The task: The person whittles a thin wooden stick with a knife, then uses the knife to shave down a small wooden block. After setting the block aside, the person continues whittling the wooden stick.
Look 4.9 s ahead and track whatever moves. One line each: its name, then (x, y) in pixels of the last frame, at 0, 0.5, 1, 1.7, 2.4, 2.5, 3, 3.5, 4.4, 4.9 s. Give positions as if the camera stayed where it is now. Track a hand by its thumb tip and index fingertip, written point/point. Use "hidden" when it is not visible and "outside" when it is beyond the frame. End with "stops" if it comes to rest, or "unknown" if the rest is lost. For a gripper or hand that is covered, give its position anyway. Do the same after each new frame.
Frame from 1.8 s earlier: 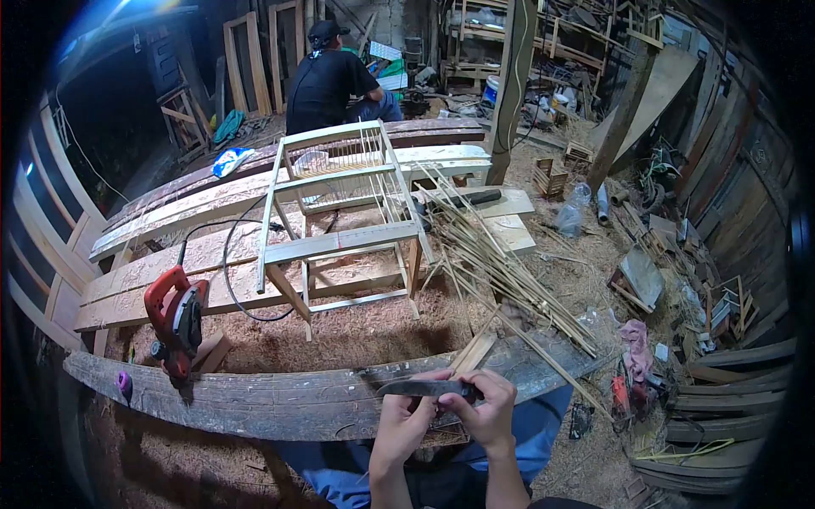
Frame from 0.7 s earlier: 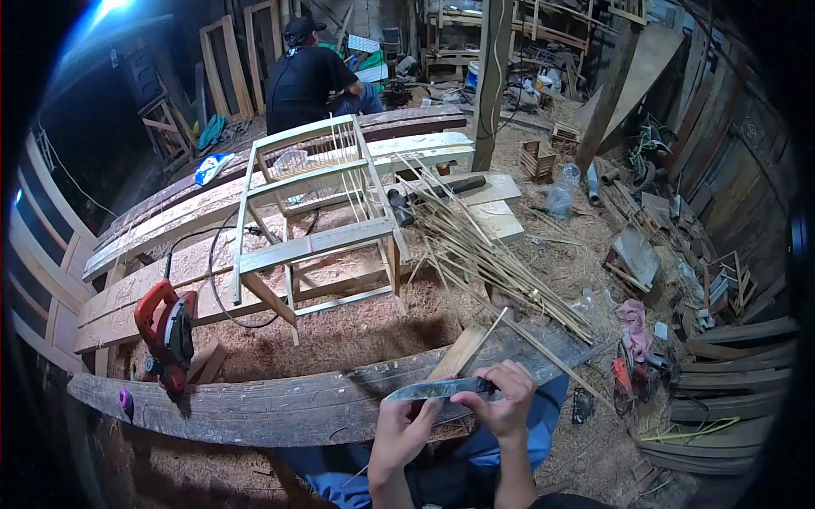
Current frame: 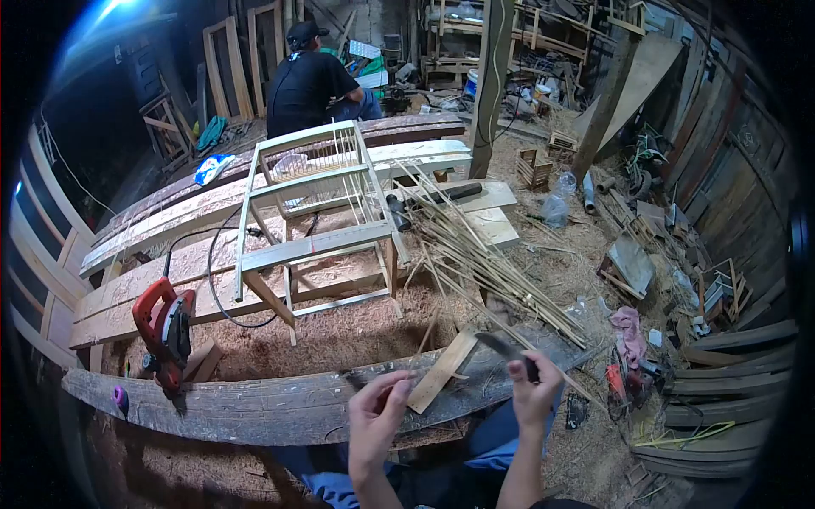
knife with a dark handle: (511, 355) (484, 367) (539, 343) (482, 343) (504, 347) (517, 346) (583, 337) (422, 371) (391, 367) (403, 384)
thin wooden stick: (395, 392) (412, 395) (405, 406) (389, 413) (375, 410) (382, 411) (336, 419) (392, 409) (397, 393) (392, 413)
left hand: (404, 382)/(410, 372) (433, 376)/(432, 360) (439, 393)/(442, 379) (433, 381)/(433, 366) (416, 384)/(420, 370) (424, 386)/(425, 371) (374, 396)/(376, 384) (408, 381)/(412, 376) (405, 376)/(409, 366) (417, 391)/(419, 383)
right hand: (507, 357)/(519, 356) (480, 374)/(490, 369) (495, 350)/(493, 347) (454, 366)/(451, 368) (461, 373)/(465, 376) (469, 371)/(473, 374) (541, 351)/(543, 359) (439, 377)/(446, 374) (409, 380)/(414, 362) (421, 392)/(424, 365)

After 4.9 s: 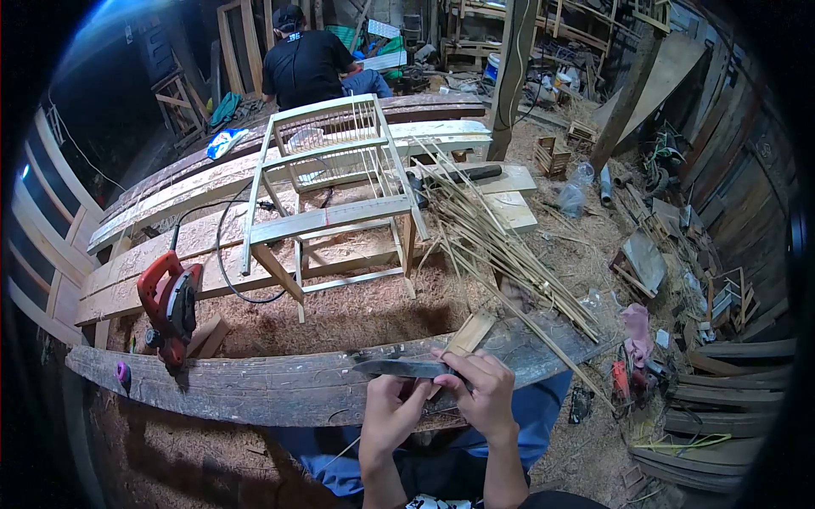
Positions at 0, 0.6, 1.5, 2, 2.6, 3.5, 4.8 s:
knife with a dark handle: (415, 369) (468, 334) (418, 379) (532, 324) (419, 373) (477, 345) (451, 356)
thin wooden stick: (401, 398) (386, 402) (400, 398) (357, 411) (397, 394) (384, 384) (395, 395)
left hand: (428, 377)/(431, 368) (419, 378)/(422, 371) (427, 380)/(429, 372) (373, 385)/(379, 376) (420, 369)/(423, 365) (399, 366)/(405, 359) (424, 375)/(425, 357)
right hand: (433, 378)/(438, 350) (486, 344)/(491, 330) (426, 387)/(452, 369) (533, 330)/(547, 333) (425, 380)/(447, 366) (480, 351)/(497, 346) (454, 366)/(476, 357)

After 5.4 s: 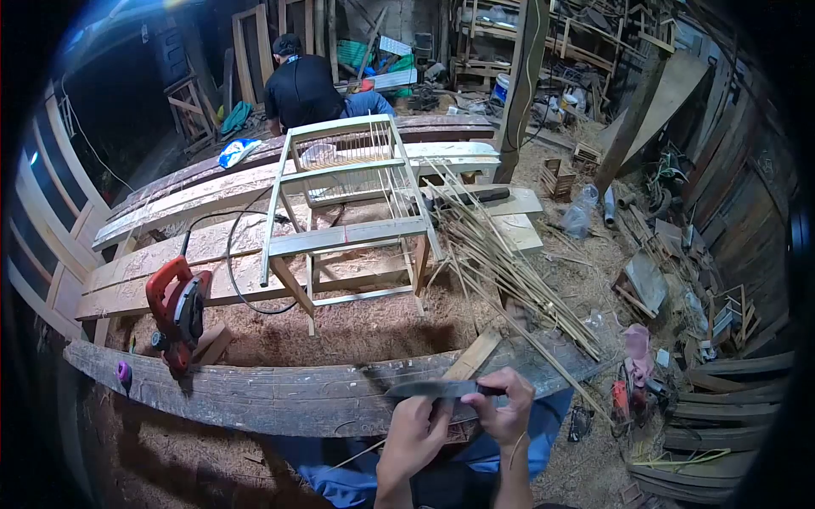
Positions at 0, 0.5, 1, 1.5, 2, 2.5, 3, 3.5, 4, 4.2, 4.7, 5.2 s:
knife with a dark handle: (453, 389) (458, 377) (436, 393) (434, 392) (434, 400) (435, 394) (495, 355) (437, 381) (444, 392) (524, 339) (433, 394) (437, 408)
thin wooden stick: (420, 420) (409, 410) (418, 412) (414, 413) (415, 416) (406, 417) (385, 399) (414, 403) (420, 412) (395, 432) (413, 416) (416, 422)
left hand: (444, 400)/(447, 390) (429, 385)/(432, 381) (438, 395)/(445, 381) (434, 396)/(443, 383) (436, 402)/(447, 389) (428, 398)/(436, 398) (398, 380)/(406, 368) (435, 383)/(440, 370) (442, 393)/(445, 385) (420, 415)/(426, 405) (434, 393)/(439, 383) (438, 404)/(451, 390)
right hand: (458, 396)/(481, 380) (465, 381)/(486, 374) (442, 400)/(465, 385) (439, 400)/(459, 385) (439, 409)/(468, 391) (445, 402)/(469, 386) (500, 364)/(517, 362) (446, 390)/(465, 379) (452, 397)/(471, 384) (524, 347)/(533, 353) (444, 401)/(465, 386) (448, 414)/(474, 392)

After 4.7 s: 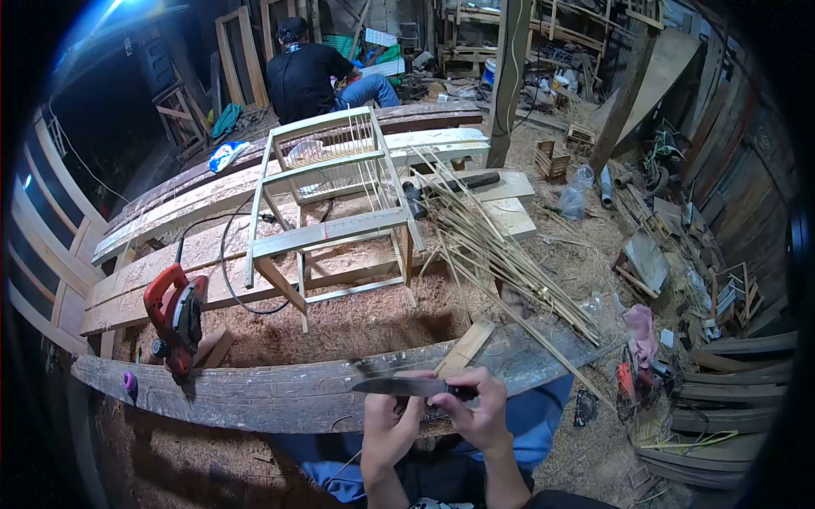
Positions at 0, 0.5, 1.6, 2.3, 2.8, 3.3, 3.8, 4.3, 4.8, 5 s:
knife with a dark handle: (422, 387) (425, 401) (425, 393) (423, 395) (464, 375) (424, 397) (475, 362) (430, 395) (429, 409) (429, 407)
thin wooden stick: (402, 410) (406, 416) (395, 414) (402, 414) (404, 420) (405, 414) (394, 428) (406, 415) (409, 421) (405, 423)
left hand: (423, 386)/(428, 375) (427, 398)/(440, 383) (419, 390)/(421, 378) (427, 398)/(433, 382) (427, 407)/(436, 403) (431, 393)/(434, 382) (419, 413)/(424, 406) (435, 394)/(440, 375) (435, 408)/(441, 390) (434, 408)/(442, 392)
right hand: (433, 394)/(454, 378) (437, 407)/(463, 385) (427, 403)/(455, 382) (432, 404)/(458, 384) (471, 380)/(495, 368) (432, 405)/(457, 386) (475, 369)/(496, 364) (439, 403)/(464, 386) (437, 416)/(467, 393) (439, 416)/(469, 393)

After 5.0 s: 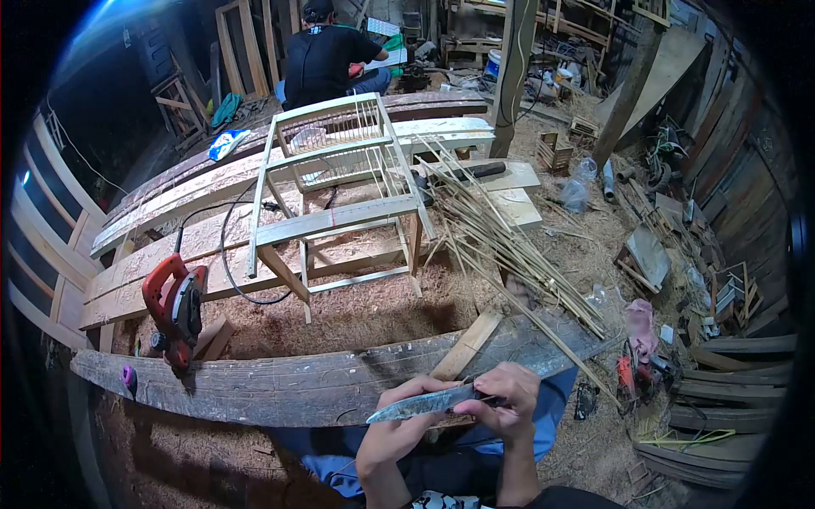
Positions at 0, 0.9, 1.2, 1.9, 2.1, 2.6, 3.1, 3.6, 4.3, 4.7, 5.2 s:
knife with a dark handle: (439, 401) (461, 369) (434, 388) (477, 352) (527, 329) (461, 352) (454, 362) (452, 366) (453, 361) (443, 375) (449, 365)
thin wooden stick: (415, 417) (402, 400) (413, 406) (420, 401) (408, 397) (401, 426) (397, 425) (393, 431) (393, 435) stops
left hand: (444, 402)/(453, 385) (428, 378)/(436, 372) (435, 387)/(443, 377) (446, 384)/(448, 380) (433, 377)/(437, 373) (449, 360)/(452, 356) (440, 376)/(440, 370) (437, 383)/(434, 378) (435, 388)/(440, 372) stops
right hand: (450, 409)/(480, 385) (464, 378)/(490, 367) (440, 397)/(465, 377) (468, 374)/(493, 360) (531, 334)/(544, 339) (476, 363)/(482, 355) (471, 373)/(475, 370) (473, 381)/(475, 374) (477, 369)/(481, 366) (461, 385)/(466, 380) (467, 377)/(471, 369)

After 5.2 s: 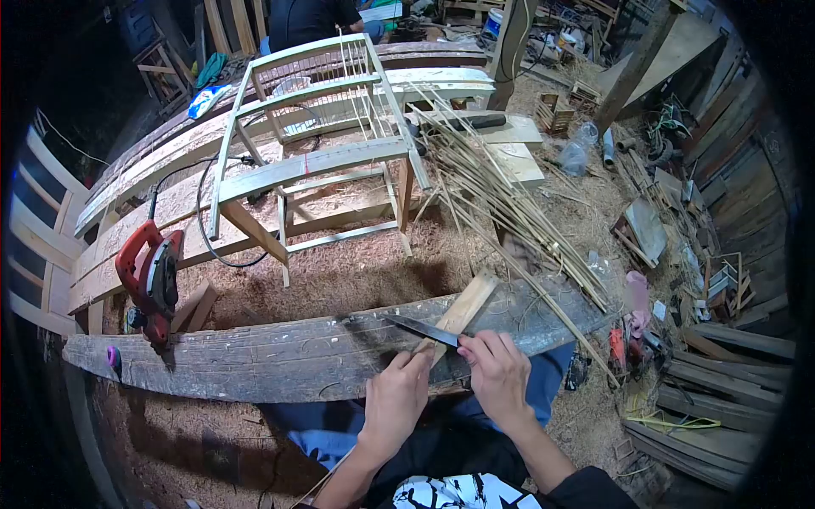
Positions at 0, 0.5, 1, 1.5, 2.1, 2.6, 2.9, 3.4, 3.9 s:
knife with a dark handle: (442, 336) (452, 314) (432, 336) (430, 337) (430, 349) (441, 374) (452, 362) (492, 333) (450, 357)
thin wooden stick: (379, 421) (381, 430) (394, 398) (414, 379) (411, 384) (418, 395) stops
left hand: (427, 364)/(430, 350) (429, 370)/(430, 358) (427, 358)/(429, 345) (439, 347)/(444, 337) (434, 352)/(440, 333) (448, 371)/(456, 352) (454, 365)/(461, 355) (455, 354)/(461, 344) (453, 360)/(457, 352)
right hand: (461, 350)/(466, 341) (474, 330)/(477, 325) (453, 344)/(465, 322) (446, 356)/(463, 319) (450, 366)/(464, 329) (461, 388)/(474, 349) (473, 374)/(491, 340) (497, 344)/(517, 318) (463, 367)/(489, 346)

